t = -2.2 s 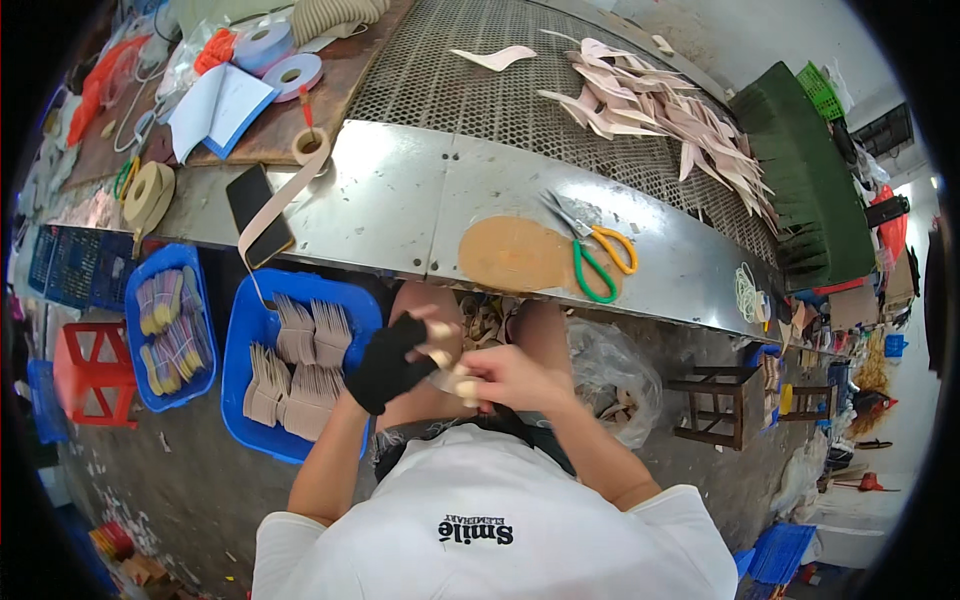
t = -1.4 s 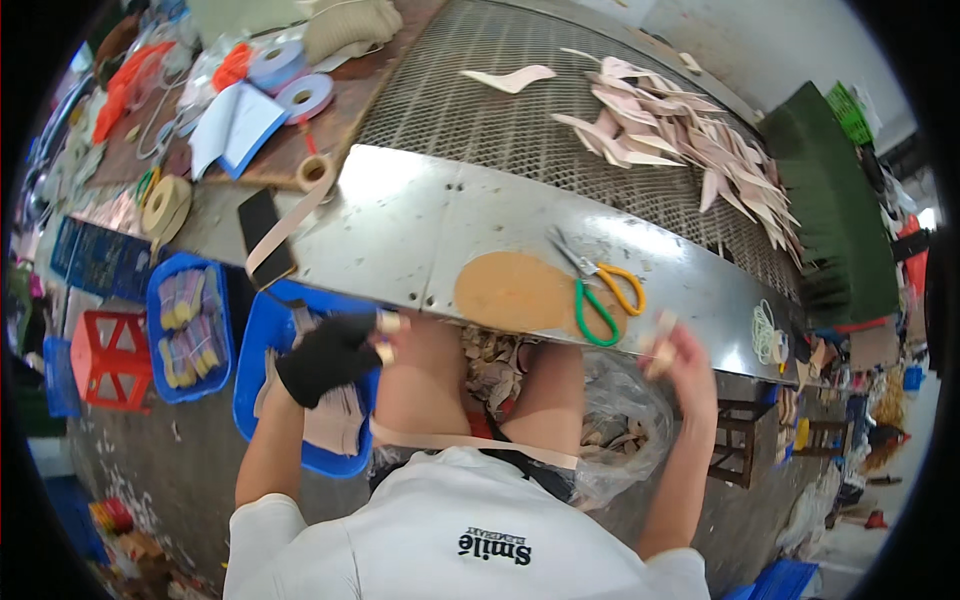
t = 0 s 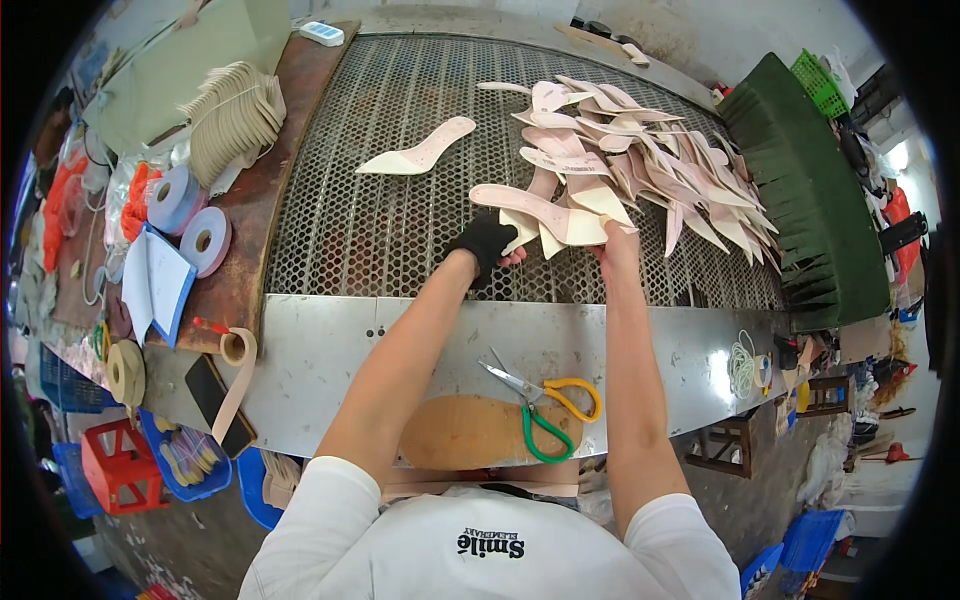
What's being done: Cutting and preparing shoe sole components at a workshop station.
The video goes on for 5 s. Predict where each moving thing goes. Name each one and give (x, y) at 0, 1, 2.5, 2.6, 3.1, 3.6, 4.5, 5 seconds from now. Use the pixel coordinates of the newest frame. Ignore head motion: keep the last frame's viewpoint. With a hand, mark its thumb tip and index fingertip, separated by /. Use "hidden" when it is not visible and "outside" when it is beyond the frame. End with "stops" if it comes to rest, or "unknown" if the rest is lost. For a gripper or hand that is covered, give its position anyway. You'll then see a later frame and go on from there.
bunch of pink and cream insoles: (552, 112) (552, 112) (526, 121) (495, 137) (474, 175) (474, 175) (474, 175) (471, 137)
left hand: (512, 226)/(516, 226) (569, 446)/(568, 436) unknown
right hand: (602, 217)/(602, 211) (572, 279)/(554, 261) (545, 157)/(537, 143) (523, 183)/(517, 163) (619, 235)/(617, 216) (632, 118)/(635, 110) (587, 211)/(599, 179) (593, 170)/(602, 135)

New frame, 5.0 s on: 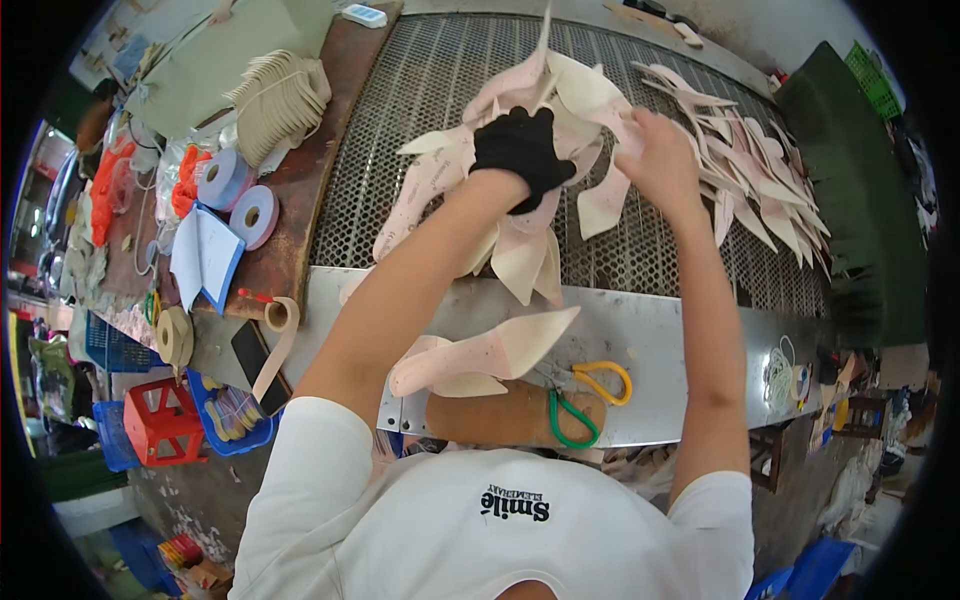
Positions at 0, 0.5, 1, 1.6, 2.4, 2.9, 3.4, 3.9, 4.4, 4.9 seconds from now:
pink and cream pointed insole: (487, 352) (487, 352) (487, 352) (487, 352) (487, 352) (487, 352) (487, 352) (487, 352) (487, 352) (499, 399)
pink and cream pointed insole: hidden hidden hidden (645, 154) (655, 146) (652, 145) (656, 172) (471, 324) (444, 308) (361, 218)
pink and cream pointed insole: (603, 198) (603, 198) (603, 198) (611, 214) (620, 246) stops
bunch of pink and cream insoles: (502, 120) (513, 135) (505, 149) (499, 133) (492, 185) stops
left hand: (568, 170)/(536, 122) (506, 192)/(503, 161) (486, 205)/(494, 165) (468, 178)/(468, 139) (523, 188)/(527, 167) (524, 214)/(528, 193) (392, 258)/(401, 234) (294, 325)/(296, 315) (455, 328)/(433, 276) (383, 270)/(349, 244)
right hand: (624, 154)/(633, 118) (726, 142)/(717, 125) (674, 186)/(686, 192) (634, 269)/(623, 273) (660, 178)/(674, 170) (663, 192)/(662, 194) (696, 245)/(702, 241) (561, 277)/(553, 251) (515, 393)/(516, 379) (571, 373)/(567, 368)

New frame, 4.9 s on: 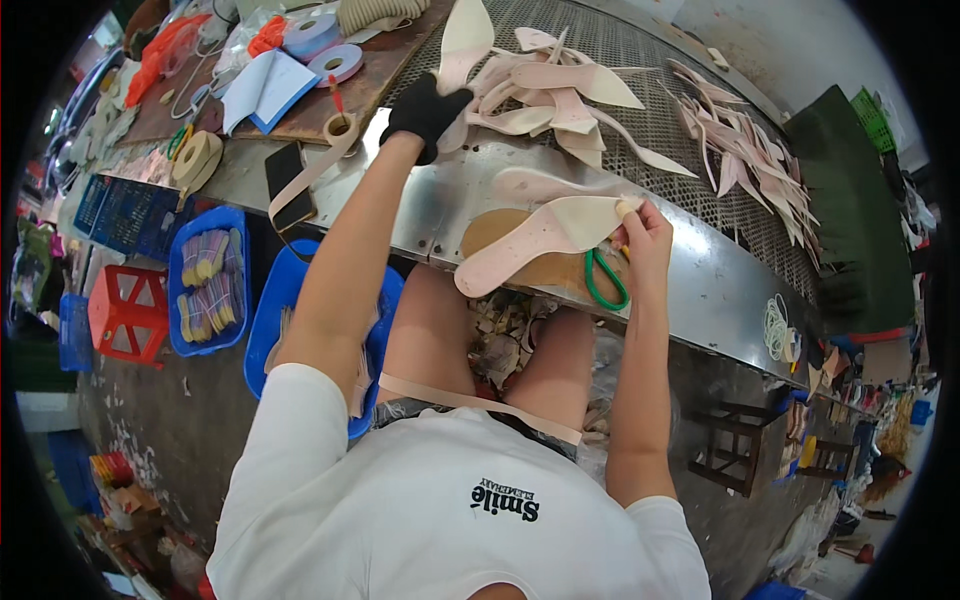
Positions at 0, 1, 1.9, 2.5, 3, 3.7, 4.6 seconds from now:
long pink binding strip: (480, 403) (480, 403) (469, 399) (497, 343) (512, 313) (554, 356) (570, 304)
pink and cream pointed insole: (543, 235) (496, 158) (508, 190) (508, 190) (508, 190) (508, 190) (503, 179)
pink and cream pointed insole: (462, 60) (443, 146) stops
left hand: (469, 98)/(437, 84) (483, 192)/(515, 183) (414, 385)/(416, 368) (363, 358)/(362, 338) (341, 289)/(341, 269) (503, 351)/(500, 344) (486, 227)/(482, 207)
right hand: (618, 208)/(614, 206) (675, 160)/(674, 149) (537, 411)/(535, 400) (696, 351)/(686, 335) (749, 367)/(746, 360) (603, 364)/(606, 352) (576, 258)/(572, 248)

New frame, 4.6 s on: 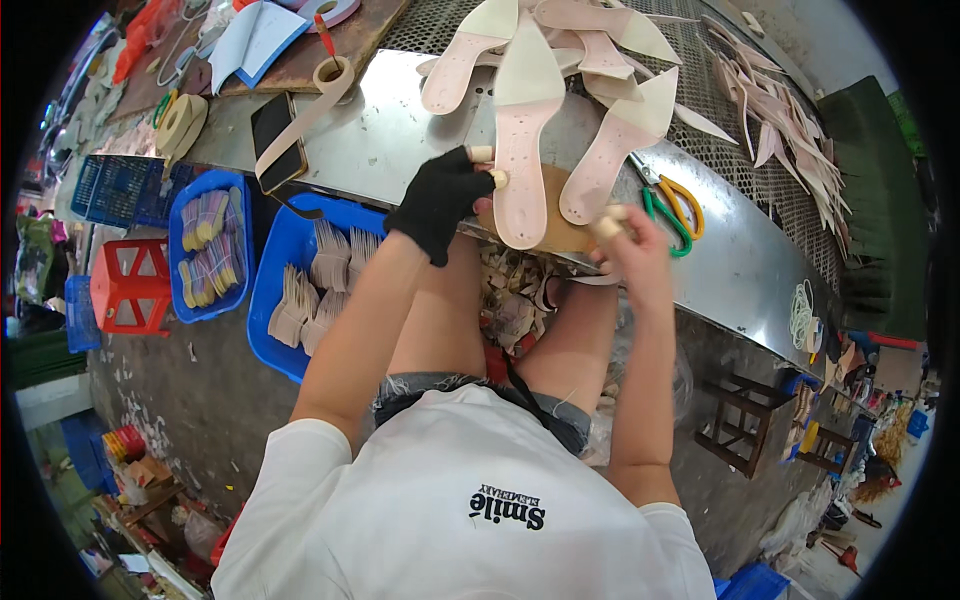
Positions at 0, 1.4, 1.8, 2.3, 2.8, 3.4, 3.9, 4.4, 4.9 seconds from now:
long pink binding strip: (597, 276) (541, 239) (520, 236) (521, 239) (544, 245) (594, 264) (620, 234) (656, 263) (588, 253)
pink and cream pointed insole: (523, 127) (528, 191) (529, 191) (523, 191) (540, 201) (575, 226) (598, 231) (569, 267) (542, 241)
left hand: (502, 184)/(498, 160) (499, 174)/(506, 140) (506, 171)/(507, 141) (499, 175)/(505, 145) (514, 180)/(529, 162) (556, 203)/(579, 183) (574, 230)/(582, 209) (542, 286)/(526, 266) (555, 204)/(562, 206)
right hand: (605, 223)/(601, 211) (560, 167)/(555, 161) (543, 166)/(543, 155) (546, 165)/(544, 150) (565, 189)/(570, 178) (618, 212)/(614, 207) (621, 244)/(623, 234) (681, 270)/(676, 276) (599, 274)/(603, 267)

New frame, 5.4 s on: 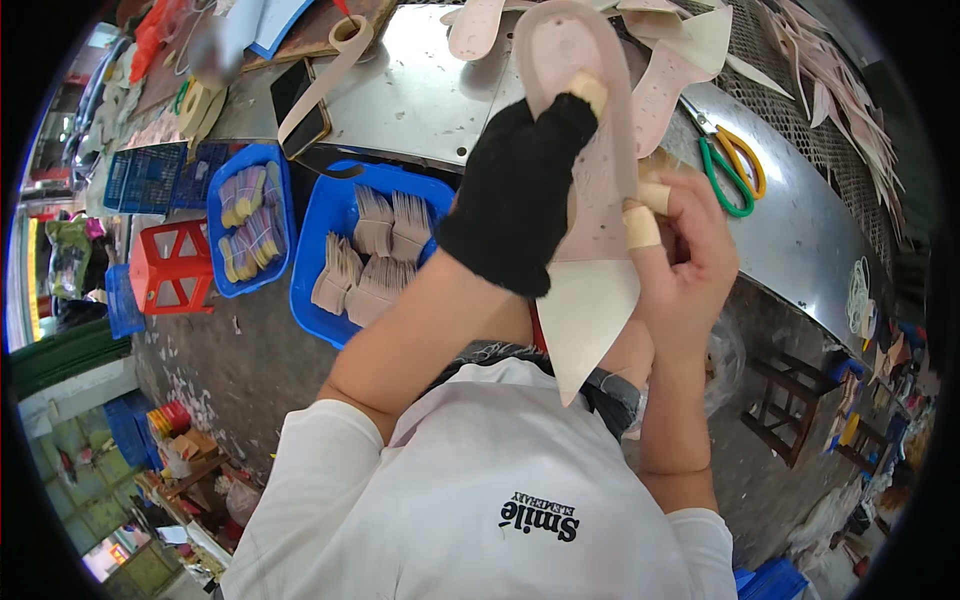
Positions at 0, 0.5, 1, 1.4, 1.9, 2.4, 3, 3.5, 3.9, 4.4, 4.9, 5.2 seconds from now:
green and yellow scissors: (725, 157) (725, 157) (717, 150) (747, 214) (624, 308) (719, 198) (731, 184) stops
long pink binding strip: (627, 165) (631, 197) (601, 244) (579, 146) (587, 130) hidden hidden hidden hidden hidden hidden hidden
pink and cream pointed insole: (588, 202) (569, 215) (528, 248) (558, 220) (557, 200) (577, 207) (611, 219) (619, 252) (615, 249) (643, 206) (616, 202) (654, 157)
left hand: (581, 105)/(583, 93) (588, 151)/(609, 161) (538, 168)/(576, 184) (531, 139)/(570, 141) (516, 128)/(549, 129) (571, 151)/(586, 155) (629, 177)/(622, 156) (634, 248)/(635, 230) (630, 261)/(632, 239) (624, 204)/(635, 181) (605, 218)/(615, 184) (625, 255)/(624, 210)
right hand: (630, 214)/(643, 202) (655, 222)/(653, 196) (721, 177)/(732, 149) (754, 243)/(762, 232) (581, 313)/(615, 281) (733, 203)/(751, 196) (641, 210)/(644, 217) (688, 174)/(686, 198) (655, 172)/(674, 146) (711, 125)/(708, 135) (707, 132)/(693, 135) (638, 146)/(719, 89)

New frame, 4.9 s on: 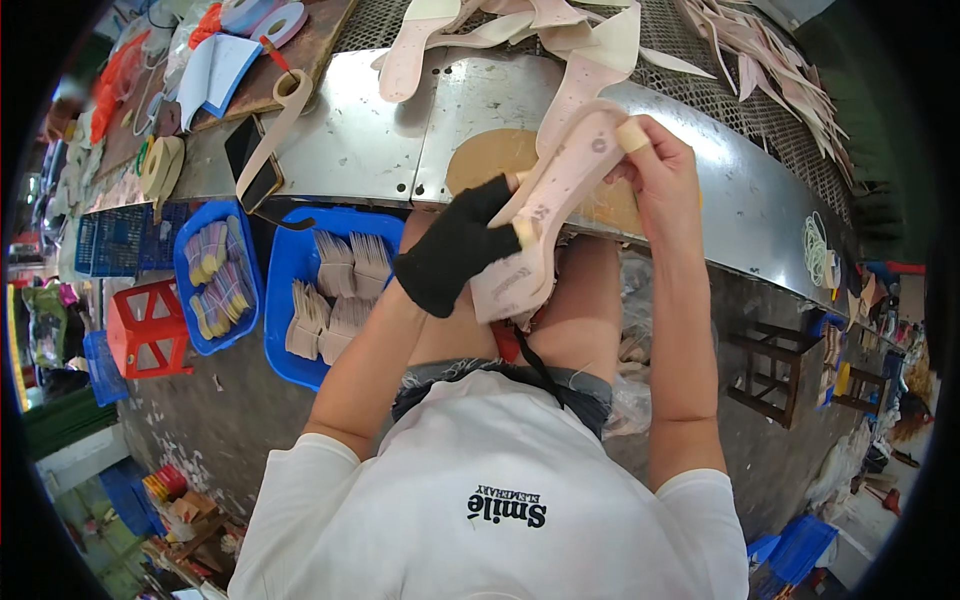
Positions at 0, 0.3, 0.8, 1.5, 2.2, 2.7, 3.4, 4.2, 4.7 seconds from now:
long pink binding strip: hidden hidden hidden (535, 187) (527, 179) (558, 242) (549, 166) (545, 221) (563, 210)
pink and cream pointed insole: (552, 210) (582, 162) (565, 203) (751, 195) stops
pink and cream pointed insole: (591, 75) (591, 75) (591, 75) (591, 75) (535, 135) (528, 139) (532, 170) (521, 164) (531, 170)
left hand: (532, 226)/(541, 193) (559, 256)/(553, 215) (544, 246)/(549, 204) (509, 160)/(531, 131) (523, 215)/(547, 211) (478, 132)/(469, 126) (488, 138)/(482, 115) (480, 144)/(477, 116) (487, 142)/(498, 124)
right hand: (619, 130)/(607, 135) (555, 156)/(624, 88) (613, 134)/(634, 93) (690, 166)/(694, 158) (588, 156)/(582, 141) (668, 156)/(653, 150) (594, 164)/(590, 156) (529, 133)/(527, 117) (531, 136)/(528, 132)

